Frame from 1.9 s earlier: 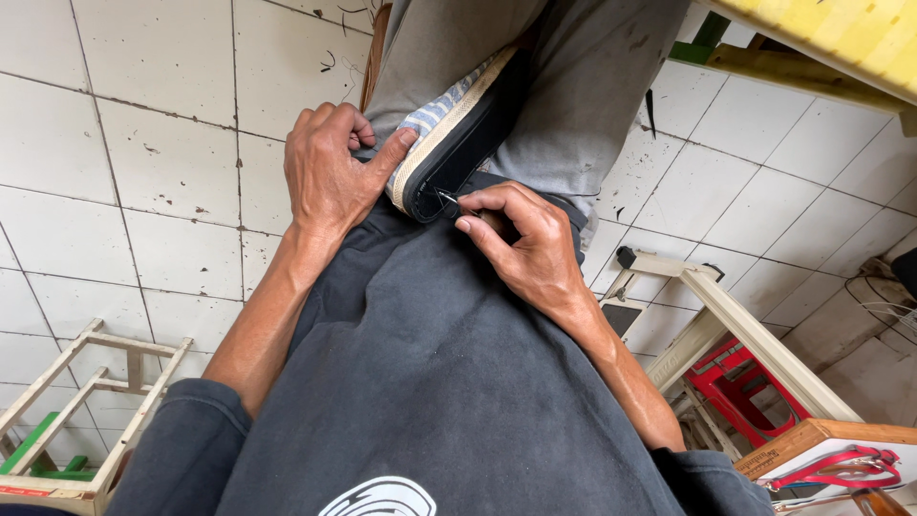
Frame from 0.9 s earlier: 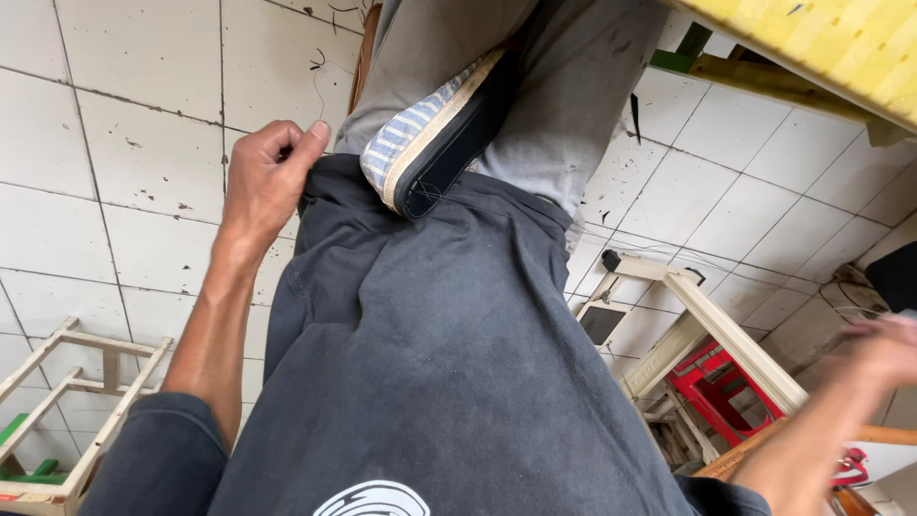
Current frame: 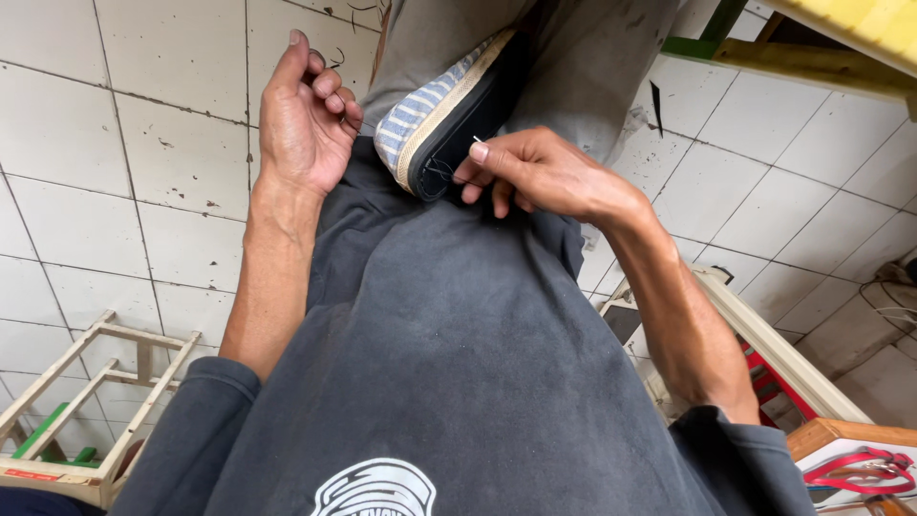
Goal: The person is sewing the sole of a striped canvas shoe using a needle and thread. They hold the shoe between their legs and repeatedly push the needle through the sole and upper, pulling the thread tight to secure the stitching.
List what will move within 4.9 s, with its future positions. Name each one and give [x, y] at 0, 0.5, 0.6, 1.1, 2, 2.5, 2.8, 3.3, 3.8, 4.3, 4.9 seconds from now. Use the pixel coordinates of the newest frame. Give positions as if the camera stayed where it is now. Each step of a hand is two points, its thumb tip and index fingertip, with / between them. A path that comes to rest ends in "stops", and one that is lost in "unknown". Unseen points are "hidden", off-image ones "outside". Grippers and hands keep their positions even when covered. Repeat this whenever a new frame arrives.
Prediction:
striped canvas shoe: [447, 115] [447, 115] [442, 111] [442, 112] [449, 102] [447, 93] [449, 88] [449, 90] [452, 104] [476, 120] [464, 120]
wooden-handled sewing awl: [490, 155] [498, 152] [501, 164] [492, 171] [469, 146] hidden hidden hidden [483, 165] [541, 202] [533, 221]
black sewing thread: [438, 169] [443, 164] [443, 168] [437, 170] [424, 140] hidden hidden hidden [428, 150] [486, 186] [569, 172]
left hand: [299, 41]/[316, 76] [305, 41]/[320, 78] [305, 38]/[321, 75] [309, 38]/[324, 76] [330, 31]/[312, 44] unknown
right hand: [471, 158]/[456, 194] [459, 177]/[465, 173] [457, 181]/[463, 175] [448, 185]/[448, 178] [435, 139]/[443, 137] [410, 123]/[416, 118] [405, 122]/[409, 116] [409, 131]/[414, 132] [442, 164]/[443, 157] [510, 193]/[517, 176] [521, 226]/[524, 186]

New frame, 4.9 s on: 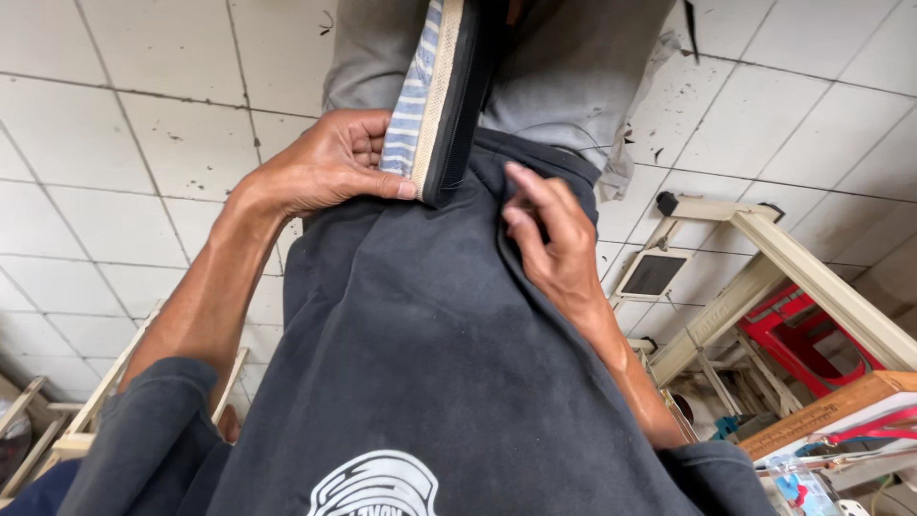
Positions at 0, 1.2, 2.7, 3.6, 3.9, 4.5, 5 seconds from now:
striped canvas shoe: [444, 97] [438, 96] [444, 67] [501, 97] [569, 80] [536, 136] [530, 113]
wooden-handled sewing awl: [527, 209] [492, 200] [489, 157] [536, 183] [593, 168] [581, 192] [568, 179]
black sewing thread: [573, 149] [573, 149] [573, 149] [573, 149] [543, 156] [480, 171] [410, 57]
left hand: [427, 202]/[438, 149] [423, 191]/[436, 142] [428, 160]/[436, 132] [489, 203]/[483, 179] [559, 200]/[556, 167] [469, 181]/[460, 177] [496, 118]/[497, 120]
right hand: [515, 215]/[514, 171] [472, 212]/[466, 184] [465, 159]/[464, 149] [512, 205]/[521, 179] [568, 191]/[573, 165] [558, 210]/[562, 186] [541, 194]/[550, 175]

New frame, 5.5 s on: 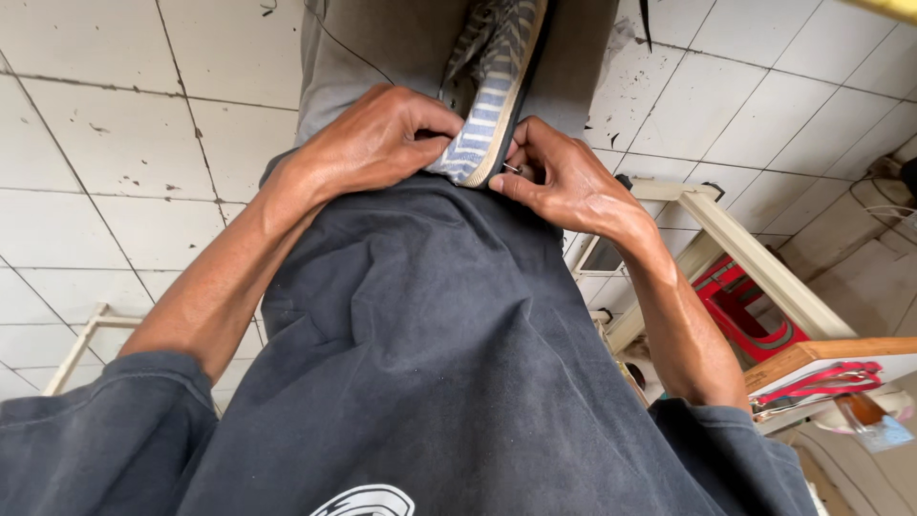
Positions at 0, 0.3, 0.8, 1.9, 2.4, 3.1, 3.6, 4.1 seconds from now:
striped canvas shoe: [494, 89] [500, 104] [494, 124] [493, 122] [436, 120] [428, 108] stops
wooden-handled sewing awl: [526, 171] [526, 180] [529, 188] [523, 195] [502, 187] [489, 186] [479, 195] [447, 164]
black sewing thread: [351, 50] [363, 63] [386, 78] [544, 167] [453, 164] [472, 148] [495, 150] [416, 147]
left hand: [456, 150]/[469, 168] [450, 160]/[460, 179] [435, 167]/[422, 166] [500, 134]/[439, 142] [414, 91]/[360, 127] [390, 74]/[352, 111] [393, 70]/[345, 106] [393, 72]/[347, 105]
right hand: [495, 192]/[514, 173] [495, 198]/[513, 179] [493, 201]/[512, 168] [493, 193]/[511, 151] [489, 188]/[482, 176] [483, 193]/[489, 177] [461, 207]/[477, 191] [439, 178]/[448, 166]

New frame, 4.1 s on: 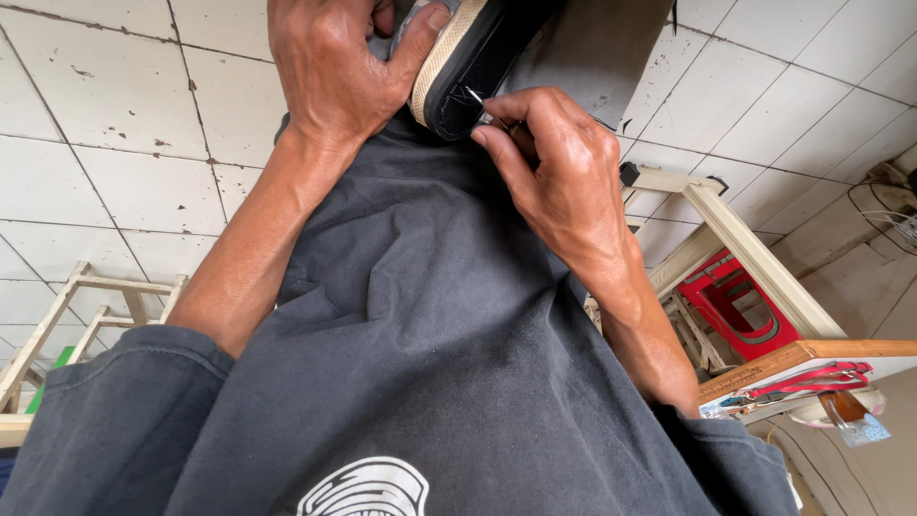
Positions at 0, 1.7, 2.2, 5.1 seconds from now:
striped canvas shoe: [473, 57] [486, 16] [505, 10] outside
wooden-handled sewing awl: [494, 120] hidden [627, 149] hidden
black sewing thread: [464, 97] [682, 147] [576, 105] [639, 83]
left hand: [438, 11]/[381, 47] outside/[382, 35] outside/[394, 25] unknown
right hand: [483, 136]/[496, 123] outside [601, 131]/[598, 121] [424, 7]/outside

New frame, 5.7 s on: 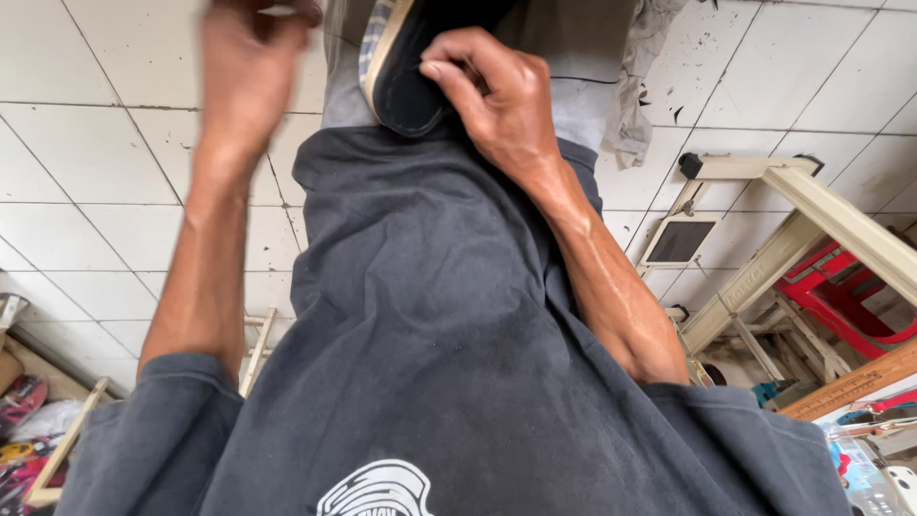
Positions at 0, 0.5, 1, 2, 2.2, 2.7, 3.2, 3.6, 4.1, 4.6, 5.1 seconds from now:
striped canvas shoe: [413, 57] [476, 84] [419, 110] [416, 111] [415, 110] [416, 108] [420, 108] [437, 105] [421, 79] [425, 62] [440, 41]
wooden-handled sewing awl: [473, 77] [570, 146] [540, 224] [452, 196] [452, 197] [456, 193] [466, 184] [482, 172] [432, 132] [437, 119] [456, 137]
black sewing thread: [580, 79] [563, 105] stops
left hand: [316, 24]/[322, 5] [481, 146]/[484, 97] [411, 206]/[413, 159] [407, 197]/[413, 156] [407, 196]/[413, 154] [408, 194]/[414, 153] [411, 205]/[421, 153] [433, 197]/[441, 157] [421, 173]/[424, 150] [426, 166]/[425, 139] [419, 166]/[443, 125]
right hand: [430, 77]/[435, 81] [518, 129]/[523, 130] [545, 225]/[563, 195] [464, 220]/[449, 191] [464, 221]/[450, 194] [465, 216]/[448, 190] [474, 209]/[457, 184] [497, 200]/[491, 183] [469, 176]/[464, 171] [455, 155]/[459, 146] [560, 369]/[558, 363]

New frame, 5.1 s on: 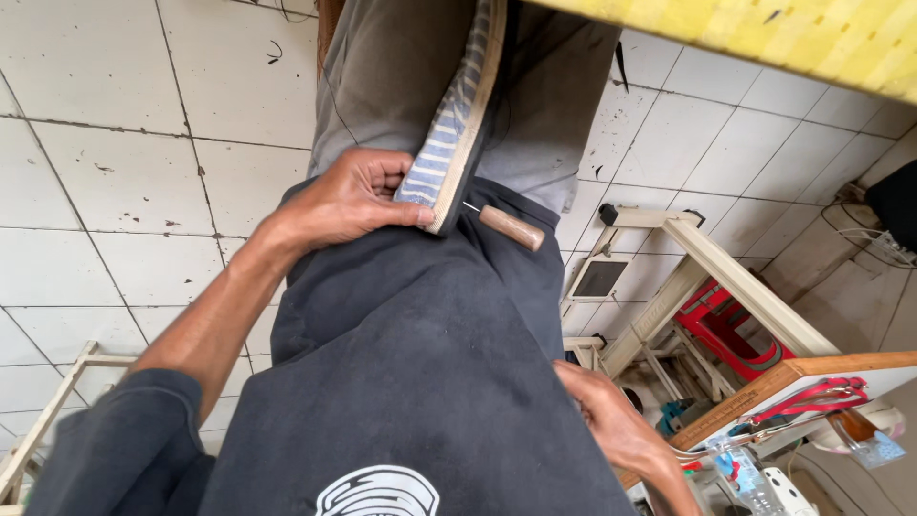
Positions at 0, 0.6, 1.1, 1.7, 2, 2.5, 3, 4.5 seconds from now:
left hand: [431, 230]/[448, 193] [413, 213]/[432, 171] [421, 218]/[438, 182] stops
right hand: [539, 407]/[535, 401] [570, 455]/[539, 414] [567, 463]/[536, 411] [578, 471]/[537, 404] [567, 465]/[539, 415] [558, 459]/[530, 428] [564, 461]/[535, 419] [555, 451]/[519, 389]

